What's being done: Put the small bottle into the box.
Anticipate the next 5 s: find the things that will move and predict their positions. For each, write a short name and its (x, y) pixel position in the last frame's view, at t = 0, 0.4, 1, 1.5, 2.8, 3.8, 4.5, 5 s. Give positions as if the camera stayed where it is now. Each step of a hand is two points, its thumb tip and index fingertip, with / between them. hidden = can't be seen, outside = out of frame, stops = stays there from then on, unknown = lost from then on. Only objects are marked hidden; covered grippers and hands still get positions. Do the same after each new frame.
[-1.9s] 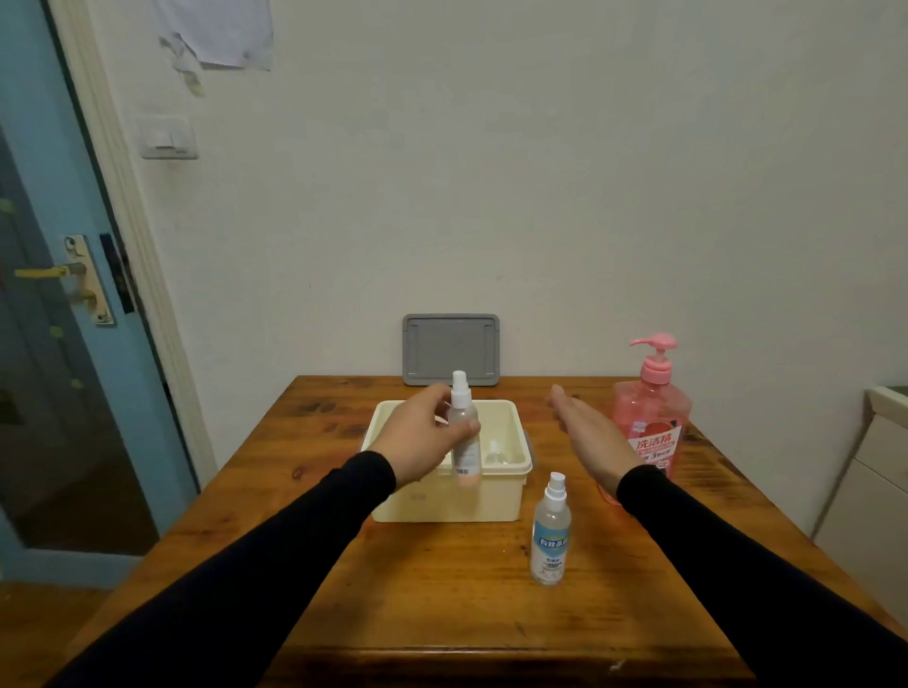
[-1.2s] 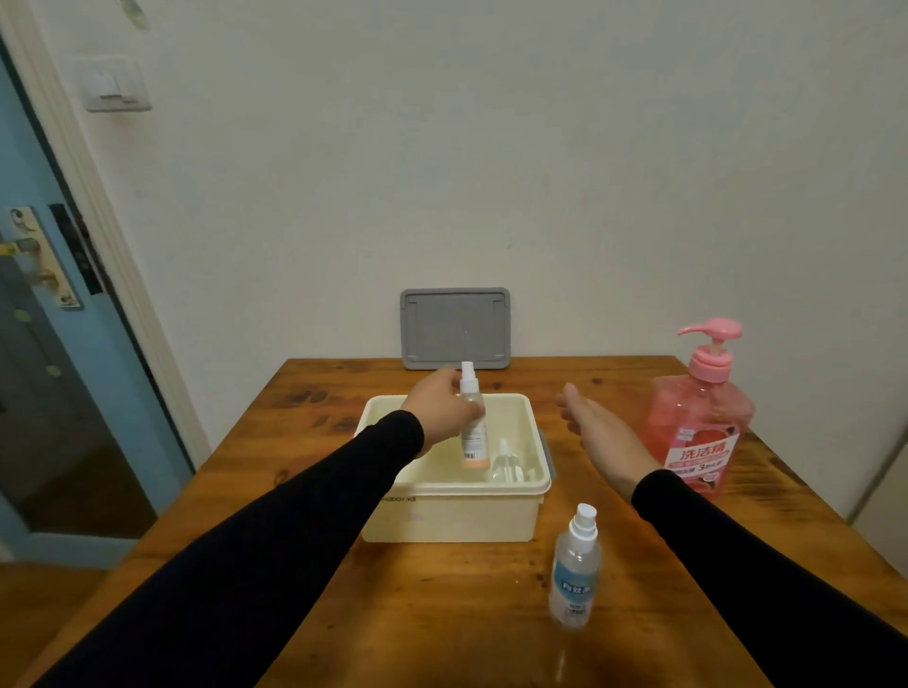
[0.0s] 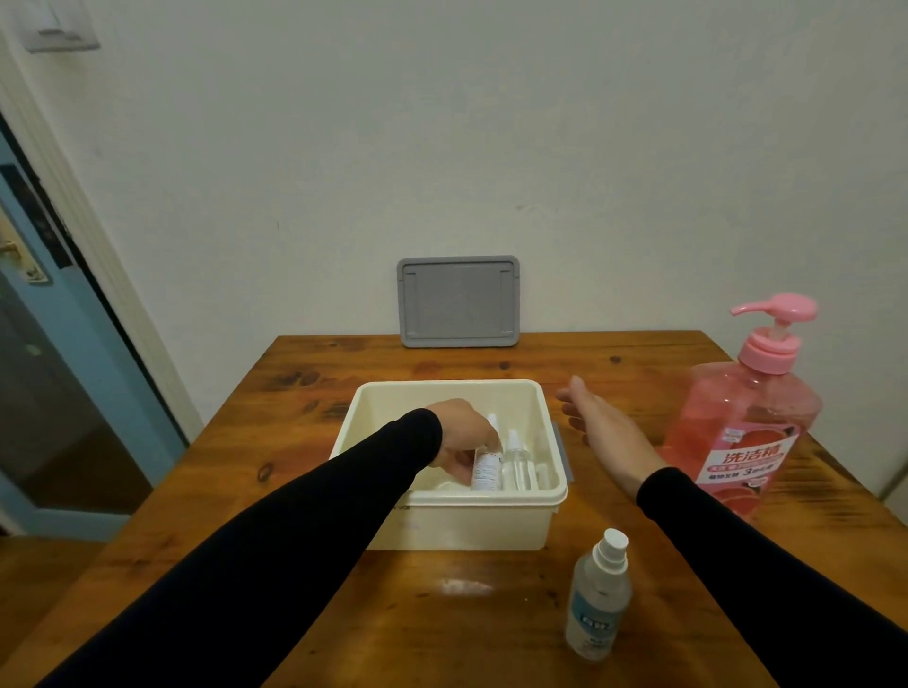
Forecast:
small spray bottle with blue label: (599, 600) (599, 600) (599, 600) (599, 600) (487, 413) (459, 451) (459, 470) (466, 475)
left hand: (494, 451)/(490, 447) (482, 444)/(476, 446) (483, 427)/(473, 434) (529, 428)/(529, 395) (500, 392)/(484, 357) (469, 440)/(459, 437) (455, 448)/(451, 452) (450, 435)/(441, 439)
right hand: (572, 374)/(556, 383) (571, 378)/(554, 387) (582, 377)/(562, 386) (619, 407)/(597, 404) (608, 421)/(600, 402) (560, 374)/(557, 369) stops

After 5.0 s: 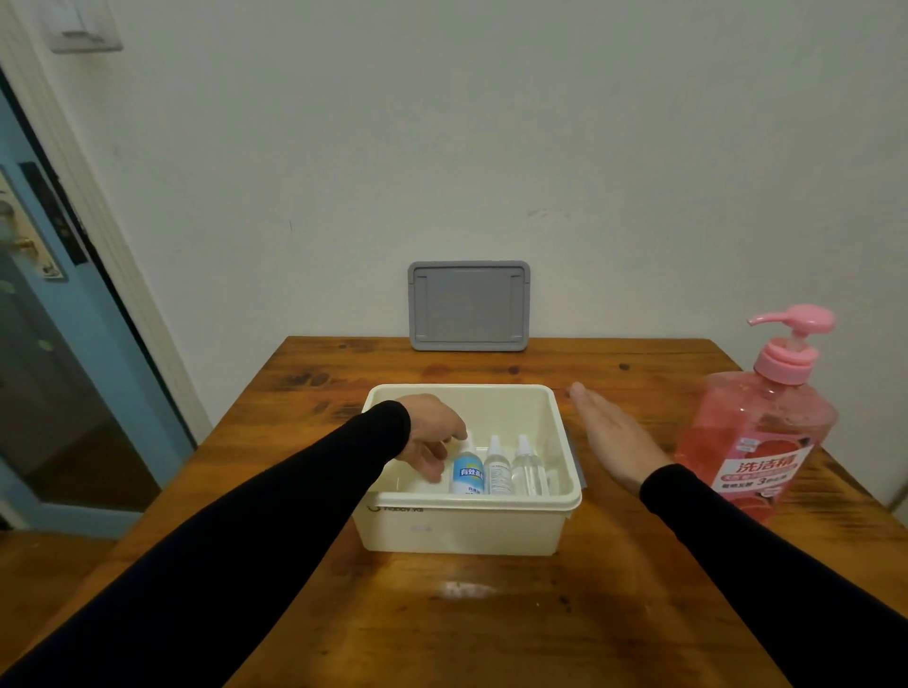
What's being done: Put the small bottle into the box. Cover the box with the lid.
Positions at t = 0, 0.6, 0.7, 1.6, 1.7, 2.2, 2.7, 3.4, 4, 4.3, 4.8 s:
gray plastic lid: (470, 305) (470, 305) (470, 305) (468, 307) (467, 306) (473, 279) (471, 302) (466, 425) (458, 432) stops
left hand: (462, 439)/(452, 441) (407, 310)/(394, 317) (403, 307)/(390, 313) (419, 302)/(405, 298) (424, 302)/(411, 298) (419, 265)/(417, 262) (378, 275)/(392, 287) (385, 389)/(395, 391) (388, 411)/(384, 402) (401, 418)/(383, 378) (408, 433)/(401, 415)
right hand: (575, 382)/(567, 378) (549, 332)/(548, 331) (545, 324)/(544, 324) (524, 282)/(524, 292) (524, 278)/(521, 290) (542, 251)/(523, 262) (564, 271)/(554, 274) (564, 393)/(557, 383) (529, 412)/(545, 399) (503, 439)/(535, 389) (500, 444)/(530, 397)

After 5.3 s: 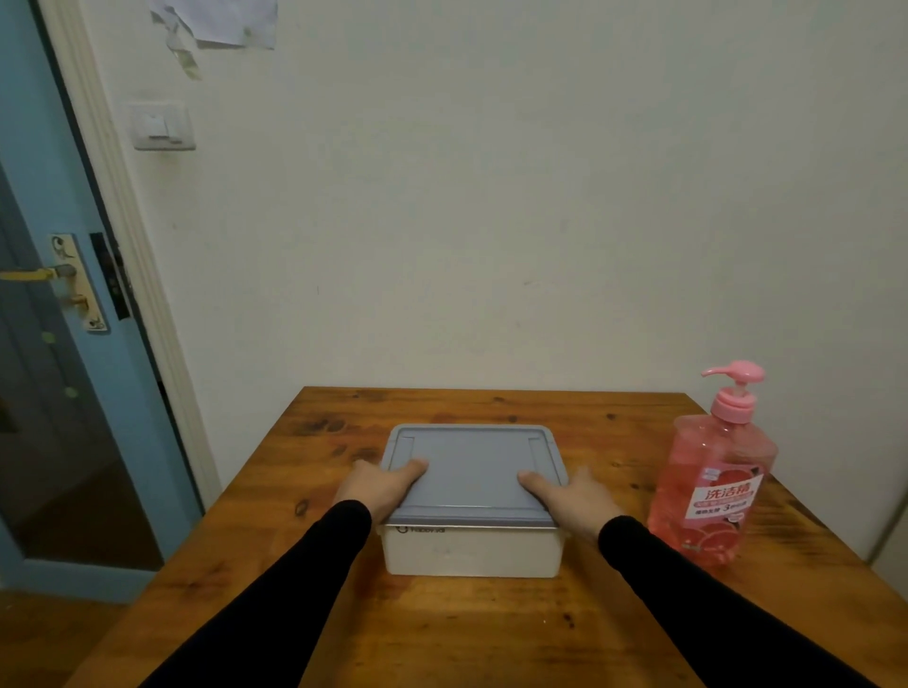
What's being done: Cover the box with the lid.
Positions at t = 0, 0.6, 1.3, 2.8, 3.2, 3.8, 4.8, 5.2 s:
gray plastic lid: (472, 470) (472, 471) (473, 471) (474, 402) (474, 380) (475, 364) stops
cream plastic box: (472, 546) (472, 546) (472, 546) (480, 468) (479, 439) (478, 413) (477, 403) (477, 403)
left hand: (425, 457)/(385, 475) (423, 455)/(386, 461) (417, 448)/(387, 449) (452, 443)/(423, 393) (455, 416)/(430, 373) (456, 395)/(436, 359) (454, 372)/(427, 349) (446, 389)/(419, 367)
right hand: (520, 471)/(558, 474) (519, 469)/(541, 470) (520, 465)/(542, 454) (505, 451)/(525, 395) (501, 422)/(519, 375) (499, 400)/(516, 360) (502, 397)/(533, 353) (523, 432)/(554, 371)

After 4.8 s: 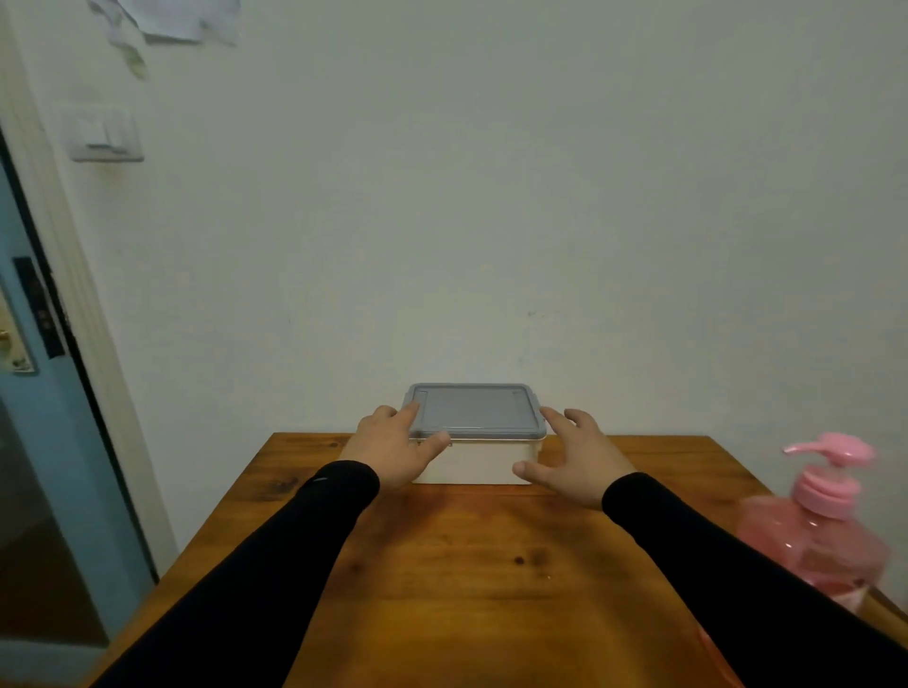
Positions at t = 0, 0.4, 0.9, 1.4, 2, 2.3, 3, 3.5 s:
pink pump soap bottle: (802, 560) (802, 560) (802, 560) (780, 580) (688, 498) (632, 436) (574, 395) (575, 395)
left hand: (449, 430)/(415, 396) (439, 467)/(404, 429) (481, 505)/(441, 455) (521, 540)/(474, 483) (489, 473)/(456, 439) (476, 435)/(450, 410) (462, 403)/(445, 387) (457, 398)/(441, 383)
right hand: (510, 463)/(544, 402) (546, 532)/(581, 438) (827, 563)/(865, 518) (739, 584)/(869, 515) (650, 497)/(737, 435) (597, 430)/(666, 382) (544, 388)/(596, 353) (545, 389)/(598, 350)

